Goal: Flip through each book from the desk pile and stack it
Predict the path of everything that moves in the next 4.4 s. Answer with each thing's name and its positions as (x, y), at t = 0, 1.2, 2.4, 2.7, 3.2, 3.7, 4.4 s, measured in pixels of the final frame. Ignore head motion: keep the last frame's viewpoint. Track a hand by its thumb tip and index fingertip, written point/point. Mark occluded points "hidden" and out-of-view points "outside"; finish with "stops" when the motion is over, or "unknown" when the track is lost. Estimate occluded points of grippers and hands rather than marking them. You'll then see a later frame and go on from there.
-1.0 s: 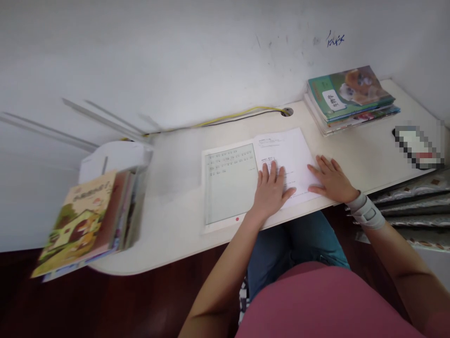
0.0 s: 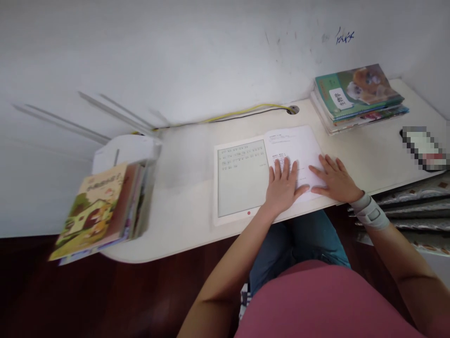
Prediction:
orange workbook: (269, 175) (274, 174) (305, 170) (303, 168) (303, 168) (304, 166) (283, 170)
clear plastic book cover: (270, 180) (270, 180) (258, 180) stops
left hand: (308, 186)/(295, 162) (214, 192)/(205, 181) (182, 197)/(176, 200) (270, 194)/(266, 183) (286, 196)/(273, 177) unknown
right hand: (311, 190)/(310, 167) (284, 204)/(286, 185) (324, 167)/(321, 151) (330, 162)/(332, 151) (336, 162)/(328, 157) (342, 162)/(325, 152) (254, 196)/(249, 183)

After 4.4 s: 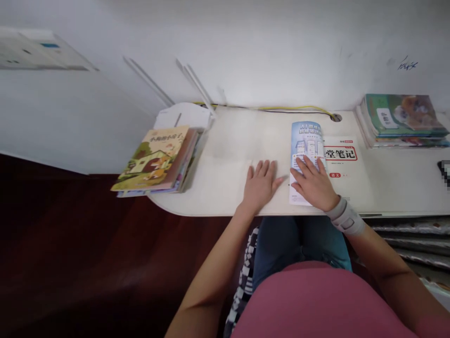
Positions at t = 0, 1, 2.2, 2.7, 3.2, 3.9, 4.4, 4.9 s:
orange workbook: (325, 167) (319, 170) (319, 172) (317, 173) (317, 171) (314, 170) (312, 173) (311, 174)
left hand: (281, 179)/(272, 162) (280, 181)/(280, 167) (280, 179)/(276, 168) (246, 178)/(247, 168) (242, 179)/(245, 170) stops
right hand: (293, 184)/(289, 171) (292, 160)/(288, 150) (298, 172)/(298, 154) (302, 189)/(301, 171) (305, 185)/(301, 170) (301, 177)/(306, 154) (298, 177)/(298, 154) (296, 170)/(296, 153)

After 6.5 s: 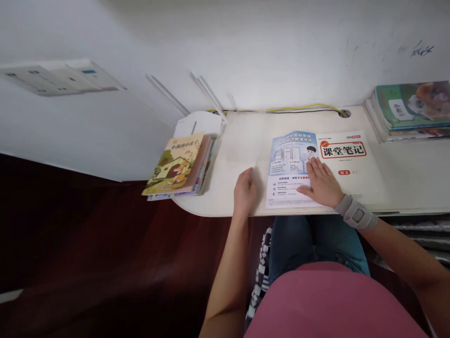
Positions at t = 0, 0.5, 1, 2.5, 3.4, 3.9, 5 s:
orange workbook: (321, 171) (319, 173) (350, 167) (323, 171) (323, 170) (319, 170) (322, 172)
clear plastic book cover: (306, 173) (307, 176) (353, 160) (323, 168) (323, 170) (319, 170) (322, 172)
left hand: (253, 180)/(254, 169) (253, 178)/(251, 166) (334, 157)/(320, 128) (289, 140)/(286, 139) (323, 159)/(314, 144) (302, 155)/(290, 145) (299, 156)/(288, 146)
right hand: (296, 190)/(306, 163) (296, 201)/(302, 176) unknown

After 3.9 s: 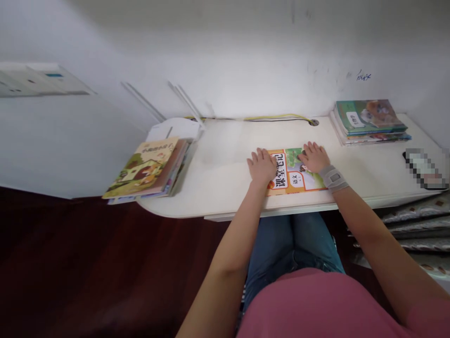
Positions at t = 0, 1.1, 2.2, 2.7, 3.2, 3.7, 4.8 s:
orange workbook: (291, 172) (293, 169) (291, 162) (290, 155) (294, 170) stops
clear plastic book cover: (291, 172) (293, 169) (291, 162) (290, 155) (294, 170) stops
left hand: (274, 157)/(264, 150) (272, 159)/(262, 151) (264, 148)/(263, 149) (260, 143)/(258, 150) (263, 151)/(259, 150) (299, 156)/(295, 149) (272, 147)/(266, 151)
right hand: (301, 155)/(305, 145) (300, 158)/(301, 148) (313, 148)/(309, 146) (320, 135)/(330, 146) (317, 144)/(322, 152) (316, 143)/(320, 146) (311, 158)/(315, 147)

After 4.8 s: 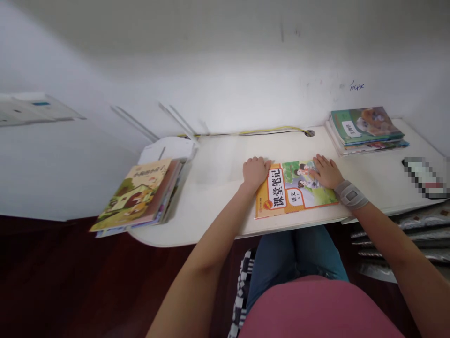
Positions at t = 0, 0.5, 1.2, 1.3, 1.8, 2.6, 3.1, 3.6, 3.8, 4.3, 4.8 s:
orange workbook: (294, 188) (295, 188) (337, 139) (347, 133) (365, 120) (363, 124) stops
clear plastic book cover: (294, 188) (295, 188) (337, 139) (347, 133) (365, 120) (363, 124) stops
clear plastic book cover: hidden hidden hidden hidden hidden (225, 151) (215, 159) (230, 151) (271, 147) (280, 187) (280, 186)
left hand: (270, 162)/(264, 166) (262, 191)/(261, 191) (293, 157)/(289, 153) (309, 148)/(306, 144) (341, 130)/(337, 125) (304, 166)/(307, 164) (225, 173)/(222, 171) (244, 159)/(249, 162) (285, 160)/(289, 164) (240, 210)/(241, 213) (285, 204)/(282, 189)
right hand: (311, 171)/(313, 159) (309, 171)/(312, 159) (312, 170)/(311, 164) (313, 169)/(312, 164) (313, 167)/(311, 165) (316, 168)/(312, 163) (317, 169)/(314, 164) (300, 176)/(301, 162) (285, 179)/(297, 157) (324, 195)/(314, 187) (325, 202)/(319, 193)

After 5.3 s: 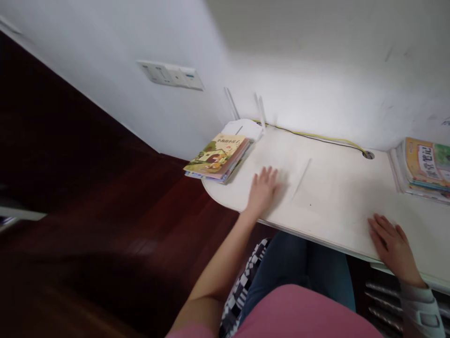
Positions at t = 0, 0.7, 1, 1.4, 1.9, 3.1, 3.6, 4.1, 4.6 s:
yellow storybook: (216, 154) (220, 157) (309, 160) (314, 180) (306, 182) (325, 186) (322, 189) (325, 189) (327, 196)
left hand: (277, 184)/(275, 171) (226, 167)/(226, 165) (286, 160)/(285, 151) (299, 177)/(300, 171) (294, 188)/(287, 177) (342, 211)/(359, 202) (343, 216)/(355, 209) (346, 220)/(359, 214) (353, 228)/(361, 219)
right hand: (373, 234)/(368, 220) (373, 234)/(367, 220) (373, 232)/(368, 219) (372, 232)/(367, 220) (345, 225)/(343, 210) (358, 226)/(354, 219) (359, 237)/(362, 221) (359, 238)/(364, 220) (356, 238)/(369, 218)

